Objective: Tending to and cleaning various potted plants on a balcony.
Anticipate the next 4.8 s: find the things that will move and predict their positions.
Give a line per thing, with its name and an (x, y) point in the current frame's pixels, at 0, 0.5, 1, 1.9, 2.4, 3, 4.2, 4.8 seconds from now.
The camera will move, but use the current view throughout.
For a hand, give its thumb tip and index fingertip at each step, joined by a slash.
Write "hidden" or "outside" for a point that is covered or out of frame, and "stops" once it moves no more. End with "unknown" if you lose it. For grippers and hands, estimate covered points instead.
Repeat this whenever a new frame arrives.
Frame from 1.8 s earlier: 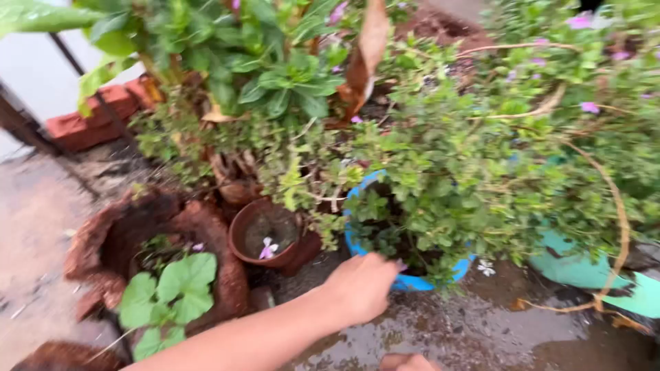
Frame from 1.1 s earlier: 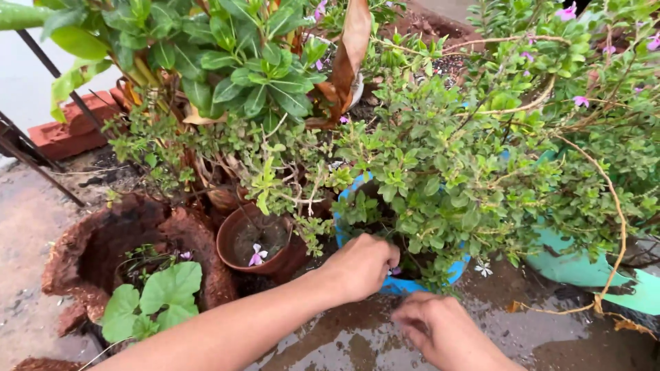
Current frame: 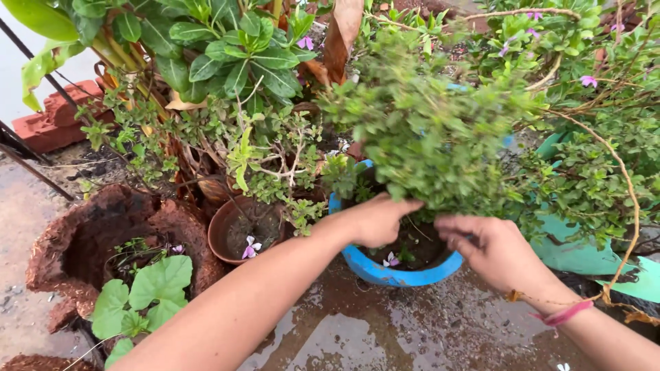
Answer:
left hand: (392, 225)/(426, 200) (388, 212)/(421, 191) (383, 220)/(415, 215) (382, 223)/(408, 217) (382, 221)/(402, 219) (383, 221)/(407, 218) (399, 223)/(401, 222) (405, 224)/(426, 200)
right hand: (451, 237)/(440, 216) (435, 247)/(423, 239) (423, 246)/(420, 242) (429, 237)/(423, 235) (422, 235)/(426, 233) (432, 254)/(433, 257) (434, 247)/(432, 240) (415, 237)/(414, 236)

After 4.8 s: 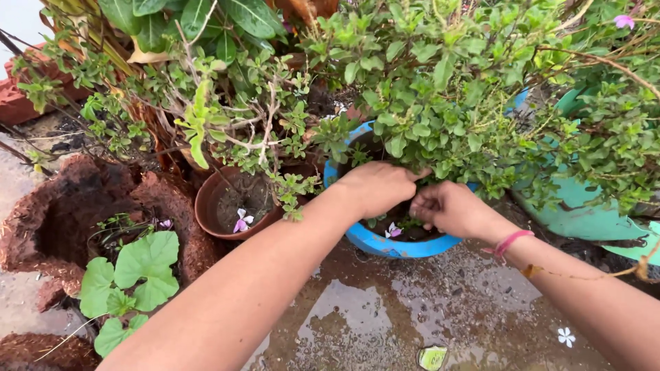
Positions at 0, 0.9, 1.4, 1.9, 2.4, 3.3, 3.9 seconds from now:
left hand: (404, 199)/(427, 173) (393, 222)/(388, 206) (393, 193)/(409, 178) (396, 192)/(422, 168) (395, 189)/(424, 164) (396, 200)/(394, 205) (389, 202)/(394, 200)
right hand: (416, 214)/(414, 213) (420, 196)/(408, 194) (422, 215)/(413, 212) (429, 211)/(408, 207) (421, 215)/(406, 210) (423, 212)/(415, 212) (417, 208)/(410, 207)

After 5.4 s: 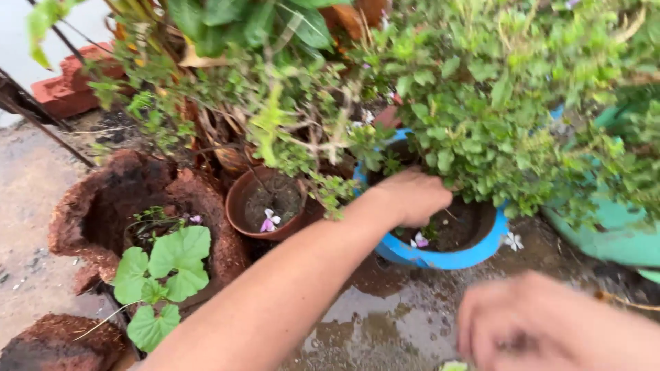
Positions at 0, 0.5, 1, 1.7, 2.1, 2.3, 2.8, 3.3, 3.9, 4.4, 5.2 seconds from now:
leafy weed with long roots: hidden hidden hidden (395, 218) (395, 218) (395, 218) (395, 218) (395, 218) (392, 215) (394, 217) (430, 208)
left hand: (419, 213)/(428, 208) (414, 211)/(428, 201) (405, 213)/(430, 203) (425, 200)/(423, 198) (435, 195)/(444, 195) (416, 194)/(441, 197) (429, 195)/(455, 188) (429, 200)/(452, 188) (424, 196)/(449, 190) (427, 196)/(456, 191) (450, 184)/(456, 184)
right hand: outside/(507, 365) (460, 229)/(451, 215) (449, 216)/(439, 209) (433, 236)/(433, 227) (439, 234)/(435, 221) (439, 238)/(442, 229) (390, 231)/(402, 215) (413, 227)/(404, 212) (411, 225)/(410, 227) (404, 224)/(400, 229) (446, 215)/(438, 226)

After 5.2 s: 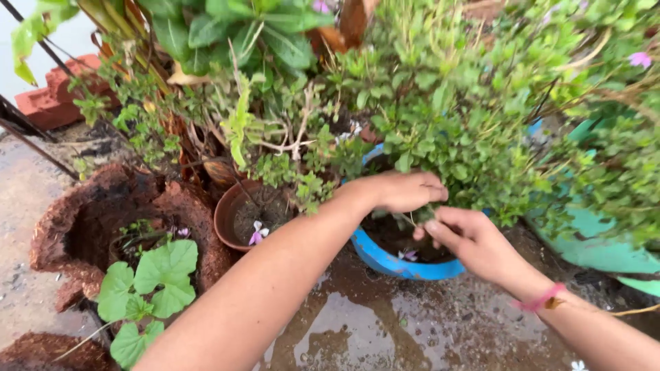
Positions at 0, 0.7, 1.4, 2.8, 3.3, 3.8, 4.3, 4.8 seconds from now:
leafy weed with long roots: (416, 216) (446, 228) (411, 344) (415, 358) stops
small green seedling: (414, 229) (414, 229) (414, 229) (414, 229) (408, 220) (402, 207) (409, 225) (396, 240)
left hand: (435, 195)/(441, 194) (408, 268)/(431, 246) (373, 280)/(397, 275) (391, 232)/(404, 218) (396, 227)/(402, 221) (397, 214)/(399, 207) (403, 228)/(407, 217) (403, 267)/(412, 264)
right hand: (430, 224)/(423, 235) (456, 242)/(439, 232) (423, 238)/(420, 224) (412, 229)/(412, 226) (411, 243)/(418, 236) (406, 233)/(409, 225) (424, 230)/(427, 229) (438, 287)/(431, 253)

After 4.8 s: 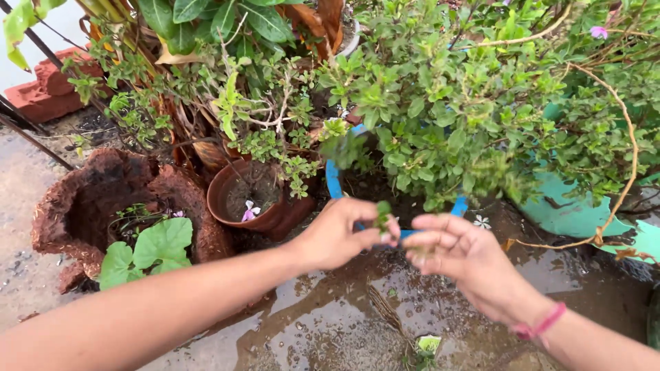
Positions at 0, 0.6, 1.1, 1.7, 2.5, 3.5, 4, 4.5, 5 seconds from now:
small green seedling: (384, 217) (394, 251) (392, 279) (359, 280) stops
left hand: (388, 239)/(396, 236) (397, 266)/(406, 262) (376, 292)/(388, 278) (356, 191)/(372, 177) (342, 167)/(366, 159) (348, 168)/(372, 158) (340, 175)/(363, 170) (349, 204)/(359, 199) (353, 202)/(356, 201)
right hand: (423, 258)/(416, 226) (425, 284)/(420, 264) (430, 293)/(415, 278) (395, 210)/(387, 201) (373, 192)/(362, 177) (375, 189)/(375, 186) (364, 202)/(362, 199) (400, 241)/(400, 240) (414, 274)/(408, 268)

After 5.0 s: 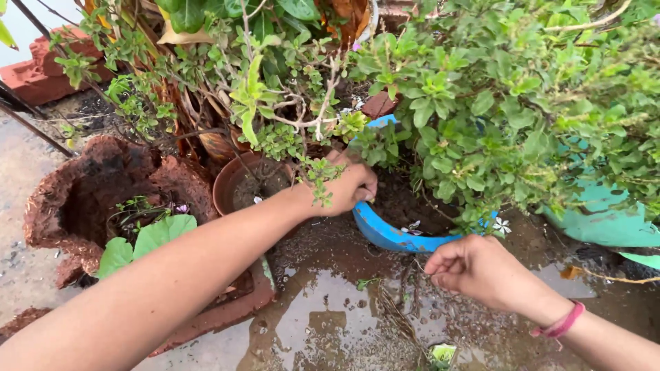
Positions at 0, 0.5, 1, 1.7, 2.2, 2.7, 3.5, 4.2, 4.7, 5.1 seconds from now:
left hand: (367, 199)/(370, 198) (409, 302)/(394, 280) (370, 187)/(384, 181) (391, 151)/(389, 155) (389, 155)/(388, 158) (380, 160)/(380, 157) (422, 269)/(416, 262) (384, 159)/(386, 114) (437, 142)/(445, 123) (426, 136)/(443, 111)
right hand: (435, 280)/(427, 272) (431, 275)/(428, 266) (442, 221)/(435, 208) (454, 212)/(450, 199) (457, 209)/(454, 198) (459, 213)/(450, 198) (469, 212)/(458, 197) (412, 220)/(402, 210) (386, 174)/(377, 156) (374, 156)/(374, 145)

